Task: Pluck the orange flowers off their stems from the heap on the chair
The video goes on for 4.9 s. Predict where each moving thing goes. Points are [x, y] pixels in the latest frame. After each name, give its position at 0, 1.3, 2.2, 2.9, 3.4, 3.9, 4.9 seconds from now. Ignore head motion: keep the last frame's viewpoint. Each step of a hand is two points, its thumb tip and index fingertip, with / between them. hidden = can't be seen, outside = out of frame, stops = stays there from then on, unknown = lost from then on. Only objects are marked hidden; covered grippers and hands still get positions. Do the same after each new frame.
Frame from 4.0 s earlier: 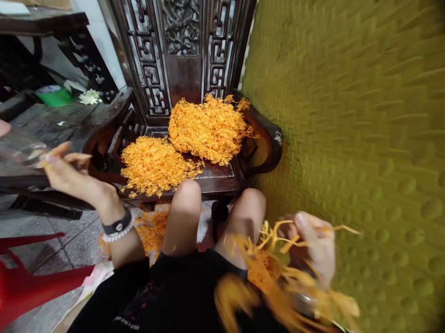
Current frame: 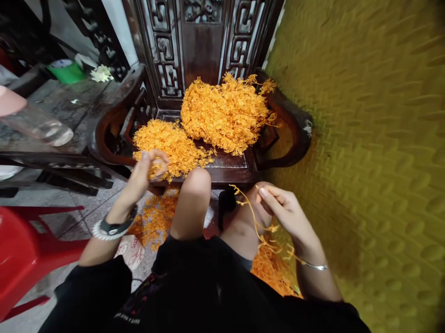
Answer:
orange branching flower stem: [261, 227] [272, 222] [257, 269] [271, 286] [272, 288] [247, 243] [246, 262]
handful of small orange flowers: [156, 168] [224, 185] [217, 209] [235, 256] [234, 258] [214, 208] [210, 227]
left hand: [136, 148]/[164, 164] [217, 154]/[241, 173] [243, 216]/[227, 228] [250, 214]/[220, 230] [249, 211]/[222, 232] [244, 222]/[238, 195] [236, 234]/[223, 247]
right hand: [260, 189]/[259, 204] [282, 220]/[276, 215] [246, 217]/[255, 235] [262, 218]/[270, 237] [264, 216]/[268, 237] [253, 180]/[250, 195] [269, 180]/[282, 206]

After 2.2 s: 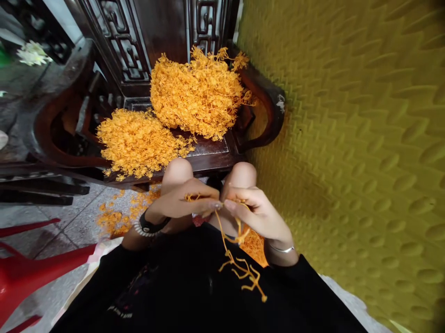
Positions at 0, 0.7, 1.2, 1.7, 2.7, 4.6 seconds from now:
orange branching flower stem: [236, 250] [246, 267] [246, 268] [225, 227] [224, 246] hidden
handful of small orange flowers: [193, 198] [211, 243] [209, 247] [190, 197] [188, 217] [195, 169]
left hand: [220, 201]/[206, 215] [223, 198]/[196, 220] [222, 196]/[197, 222] [220, 207]/[215, 180] [214, 220]/[204, 234] unknown
right hand: [223, 201]/[234, 218] [236, 200]/[247, 217] [238, 198]/[245, 217] [226, 162]/[225, 179] [240, 160]/[254, 185] [199, 170]/[196, 176]

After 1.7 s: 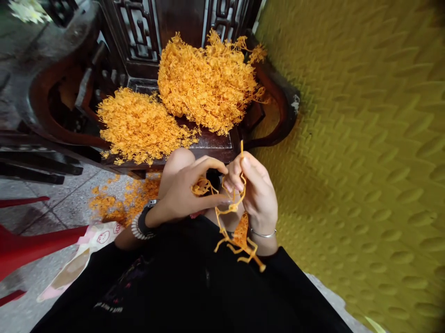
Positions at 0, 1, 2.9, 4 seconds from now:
orange branching flower stem: [235, 222] [234, 241] hidden hidden
handful of small orange flowers: [200, 189] [196, 208] [203, 161] [225, 149]
left hand: [232, 201]/[226, 174] [224, 213]/[210, 226] unknown
right hand: [243, 156]/[239, 173] [261, 156]/[274, 183] [207, 162]/[203, 168] [237, 135]/[234, 147]

